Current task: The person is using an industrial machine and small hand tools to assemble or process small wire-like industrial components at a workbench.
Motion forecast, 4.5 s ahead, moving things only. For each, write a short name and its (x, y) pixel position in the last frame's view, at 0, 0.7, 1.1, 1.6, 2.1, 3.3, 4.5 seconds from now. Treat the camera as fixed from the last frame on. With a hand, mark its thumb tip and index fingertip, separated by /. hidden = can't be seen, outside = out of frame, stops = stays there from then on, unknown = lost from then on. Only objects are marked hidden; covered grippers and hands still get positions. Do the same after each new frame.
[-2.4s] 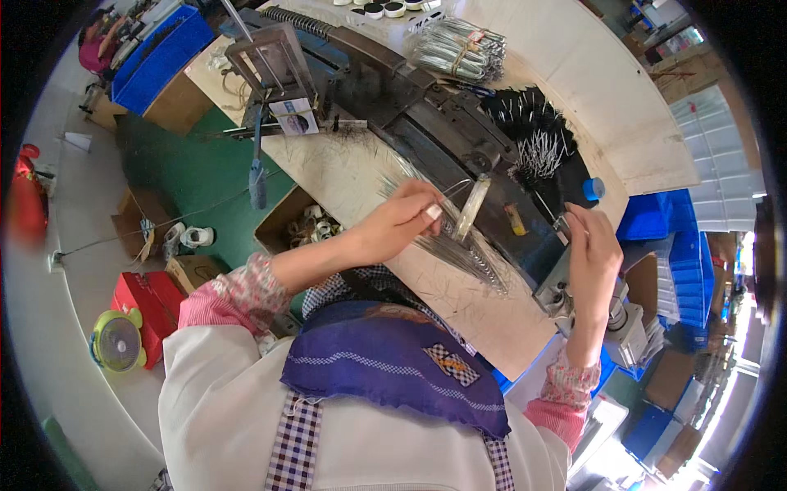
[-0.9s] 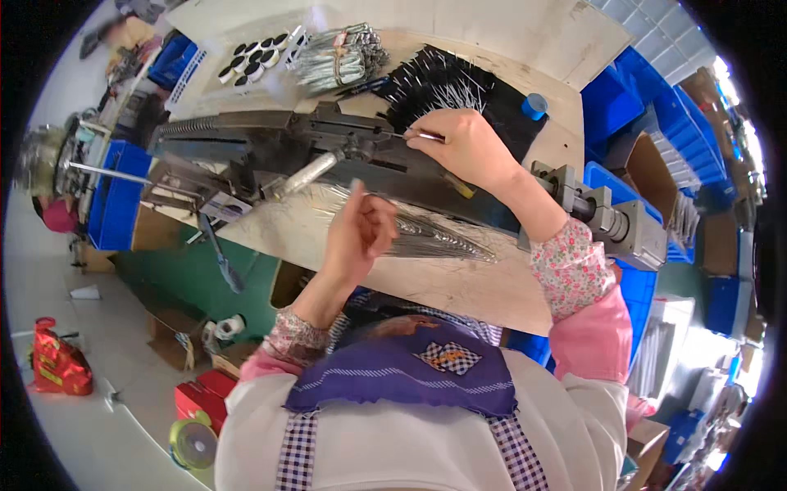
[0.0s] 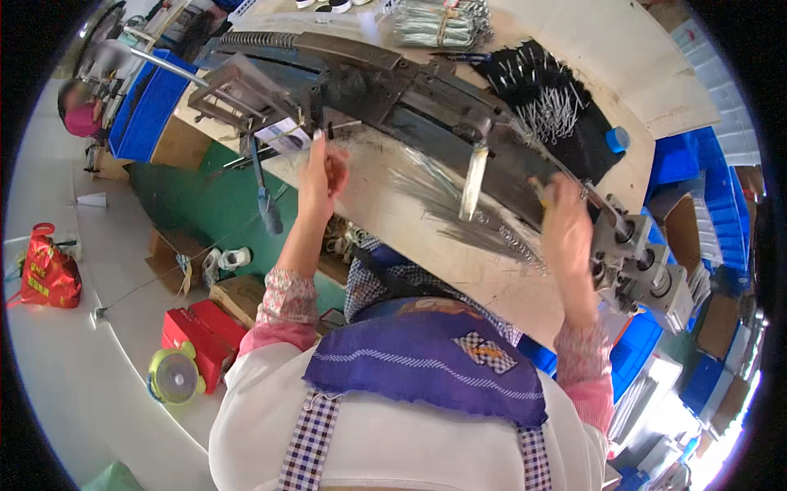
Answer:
small yellow bristle holder: (542, 194) (571, 285) (552, 138) (549, 156) (532, 144) (532, 141) (551, 191)
flat metal scraper plate: (537, 185) (597, 282) (591, 213) (570, 131) (549, 134) (566, 113) (533, 277)
left hand: (332, 135)/(353, 157) (566, 181)/(562, 202) (531, 146)/(538, 166) (525, 130)/(560, 160) (484, 124)/(538, 140) (480, 118)/(536, 139) (406, 239)/(424, 202)
right hand: (541, 194)/(548, 183) (583, 277)/(594, 273) (576, 146)/(563, 126) (559, 144)/(547, 139) (563, 151)/(558, 134) (576, 136)/(573, 126) (542, 285)/(545, 271)

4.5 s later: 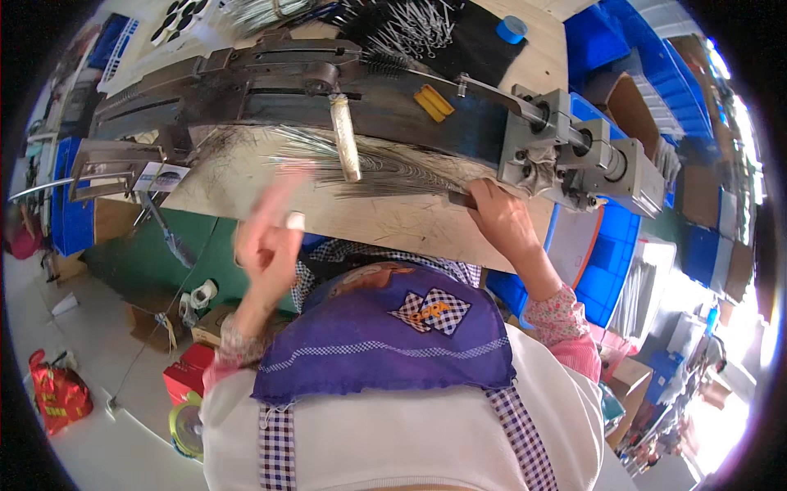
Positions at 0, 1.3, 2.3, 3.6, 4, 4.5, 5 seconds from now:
small yellow bristle holder: (433, 103) (433, 103) (433, 103) (439, 132) (509, 177) (464, 46) (402, 61)
flat metal scraper plate: (461, 199) (413, 83) (396, 65) hidden (540, 165) (500, 25) (419, 45)
clamp lever with pale handle: (346, 139) (321, 75) (314, 129) stops
looped wire brush stem: hidden hidden (365, 60) (385, 62) stops
left hand: (282, 221)/(278, 179) (347, 126)/(352, 135) (340, 70)/(347, 60) (209, 149)/(227, 146) (452, 79)/(451, 110) (427, 67)/(435, 91) (387, 60)/(406, 81)
right hand: (475, 204)/(472, 189) (439, 85)/(438, 77) (396, 64)/(389, 52) (448, 114)/(461, 103) (507, 147)/(524, 150) (469, 33)/(476, 30) (407, 59)/(395, 55)

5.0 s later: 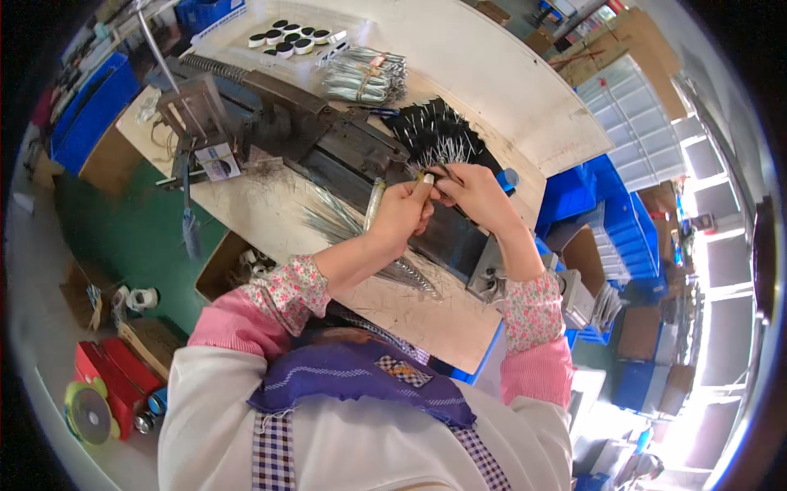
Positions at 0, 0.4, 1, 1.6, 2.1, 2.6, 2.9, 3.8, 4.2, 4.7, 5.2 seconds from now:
small yellow bristle holder: (434, 182) (444, 187) (424, 170) (426, 171) (424, 171) (421, 169) (419, 167) (432, 190) (431, 217) stops
flat metal scraper plate: (451, 176) (462, 168) (433, 172) (434, 170) (436, 173) (434, 172) (415, 175) (436, 284) (441, 313) (532, 314) hidden
lever with blue-gray wrapped handle: (191, 236) (191, 236) (191, 236) (191, 236) (191, 236) (191, 236) (191, 236) (191, 236) (191, 236) (156, 227) (182, 235)
left hand: (427, 178)/(432, 197) (423, 164)/(453, 184) (380, 159)/(429, 176) (386, 150)/(432, 172) (382, 151)/(426, 170) unknown
right hand: (441, 182)/(432, 176) (447, 173)/(438, 170) (450, 182)/(447, 174) (450, 185)/(446, 175) (454, 182)/(451, 170) (451, 179)/(447, 166) (437, 178)/(434, 164) (442, 275)/(444, 257) (433, 313)/(441, 304) (518, 298)/(522, 299) (476, 222)/(477, 214)

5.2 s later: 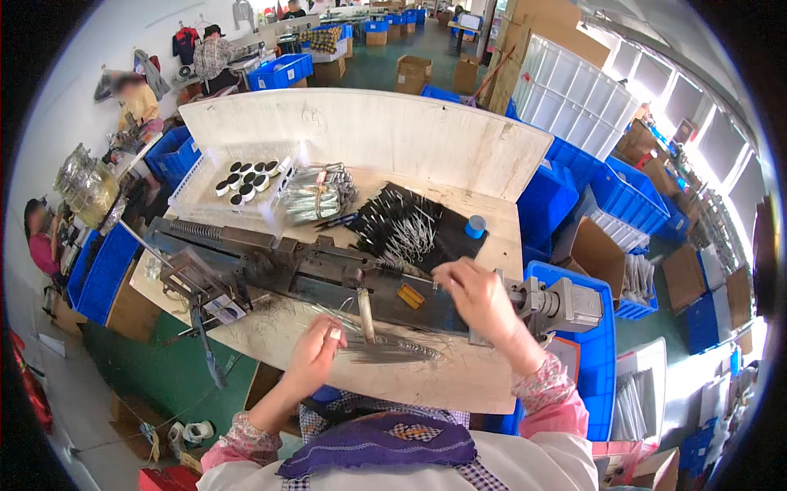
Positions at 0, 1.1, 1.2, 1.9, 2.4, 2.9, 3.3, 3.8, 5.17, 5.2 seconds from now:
small yellow bristle holder: (411, 296) (411, 296) (411, 296) (411, 296) (409, 288) (449, 341) (468, 288) (387, 262) stops
flat metal scraper plate: hidden (438, 268) (423, 267) (379, 262) (423, 296) (470, 332) (496, 278) (402, 246) (393, 256) (393, 255)
clamp lever with pale handle: (365, 314) (365, 314) (365, 314) (347, 299) (354, 305) stops
looped wire brush stem: hidden (424, 276) (406, 264) (365, 258) (392, 267) stops
left hand: (347, 335)/(355, 337) (414, 284)/(410, 286) (394, 274)/(390, 275) (339, 278)/(362, 280) (250, 307)/(262, 311) (313, 305)/(323, 315) (397, 267)/(402, 279) (383, 268)/(393, 278) (345, 255)/(393, 256) (345, 255)/(392, 256)
right hand: (441, 285)/(438, 278) (429, 282)/(431, 267) (417, 279)/(416, 266) (381, 265)/(379, 262) (410, 294)/(417, 284) (449, 331)/(460, 328) (474, 278)/(474, 271) (399, 260)/(394, 258) (411, 259)/(404, 254) (411, 259)/(404, 253)

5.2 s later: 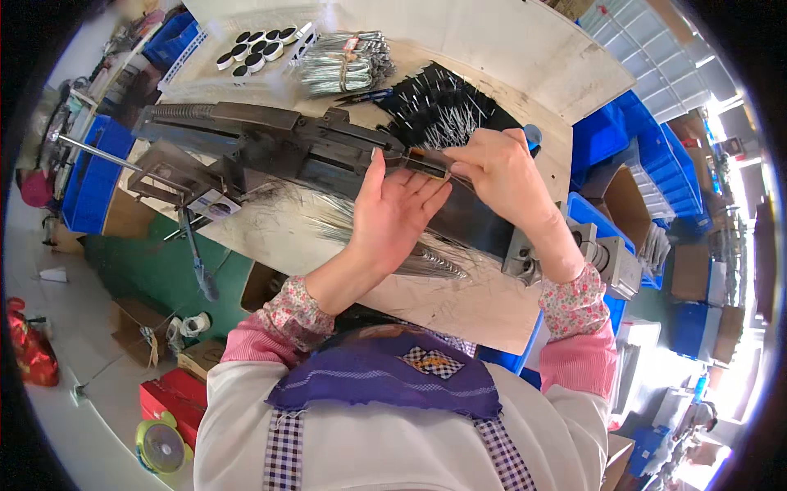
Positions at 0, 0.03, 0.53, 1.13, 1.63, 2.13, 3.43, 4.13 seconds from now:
small yellow bristle holder: (427, 163) (426, 164) (424, 165) (427, 167) (429, 162) (429, 167) (450, 191) (450, 191)
flat metal scraper plate: (438, 158) (438, 157) (463, 150) (429, 158) (440, 143) (445, 150) hidden hidden
lever with blue-gray wrapped handle: (205, 281) (205, 281) (205, 281) (205, 281) (205, 281) (205, 281) (180, 272) (209, 288)
left hand: (376, 148)/(437, 158) (376, 148)/(436, 158) (368, 154)/(425, 166) (371, 161)/(428, 159) (375, 154)/(431, 159) (372, 157)/(424, 166) (186, 265)/(154, 249) (374, 249)/(379, 257)
right hand: (460, 166)/(452, 158) (460, 167)/(452, 158) (475, 164)/(477, 143) (451, 159)/(446, 150) (461, 154)/(454, 145) (458, 166)/(454, 144) (507, 284)/(510, 281) (487, 214)/(485, 204)

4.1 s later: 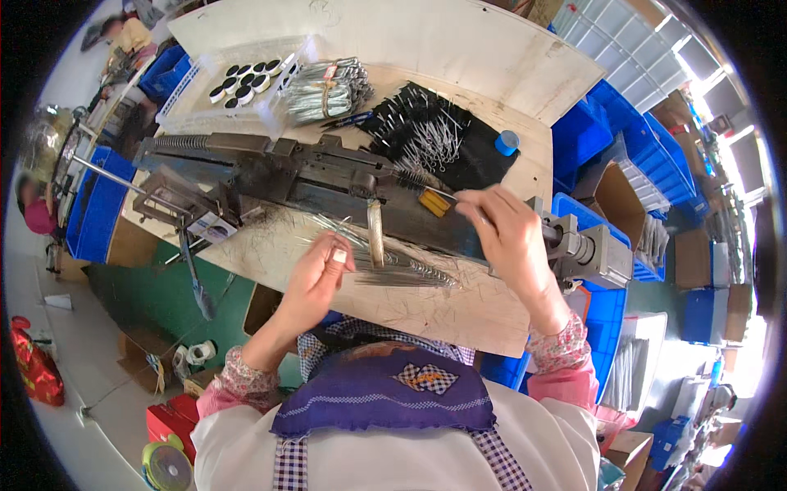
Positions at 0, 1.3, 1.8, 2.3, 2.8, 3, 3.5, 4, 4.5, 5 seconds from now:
small yellow bristle holder: (434, 201) (434, 201) (434, 201) (434, 201) (437, 214) (438, 217) (431, 269) (410, 178) (422, 178) (405, 175)
flat metal scraper plate: hidden (427, 178) (406, 171) (429, 191) (446, 207) (446, 208) (436, 262) (430, 232) (423, 198) (415, 160)
clamp lever with pale handle: (375, 232) (375, 232) (321, 198) (357, 223) (357, 223) (357, 223) (357, 223) (357, 223) (357, 223) hidden
lever with blue-gray wrapped handle: (203, 301) (203, 301) (203, 301) (194, 286) (218, 286) stops
left hand: (358, 256)/(365, 265) (384, 187)/(393, 179) (334, 175)/(368, 191) (188, 270)/(164, 270) (252, 216)/(272, 221) (260, 210)/(273, 217) (433, 181)/(433, 204) (414, 179)/(425, 196) (391, 161)/(437, 172) (353, 171)/(411, 170)
right hand: (461, 212)/(458, 203) (429, 181)/(425, 173) (396, 176)/(399, 165) (424, 231)/(419, 209) (443, 212)/(449, 205) (442, 217)/(449, 208) (444, 261)/(451, 252) (426, 175)/(416, 168) (427, 164)/(422, 156) (433, 166)/(427, 153)

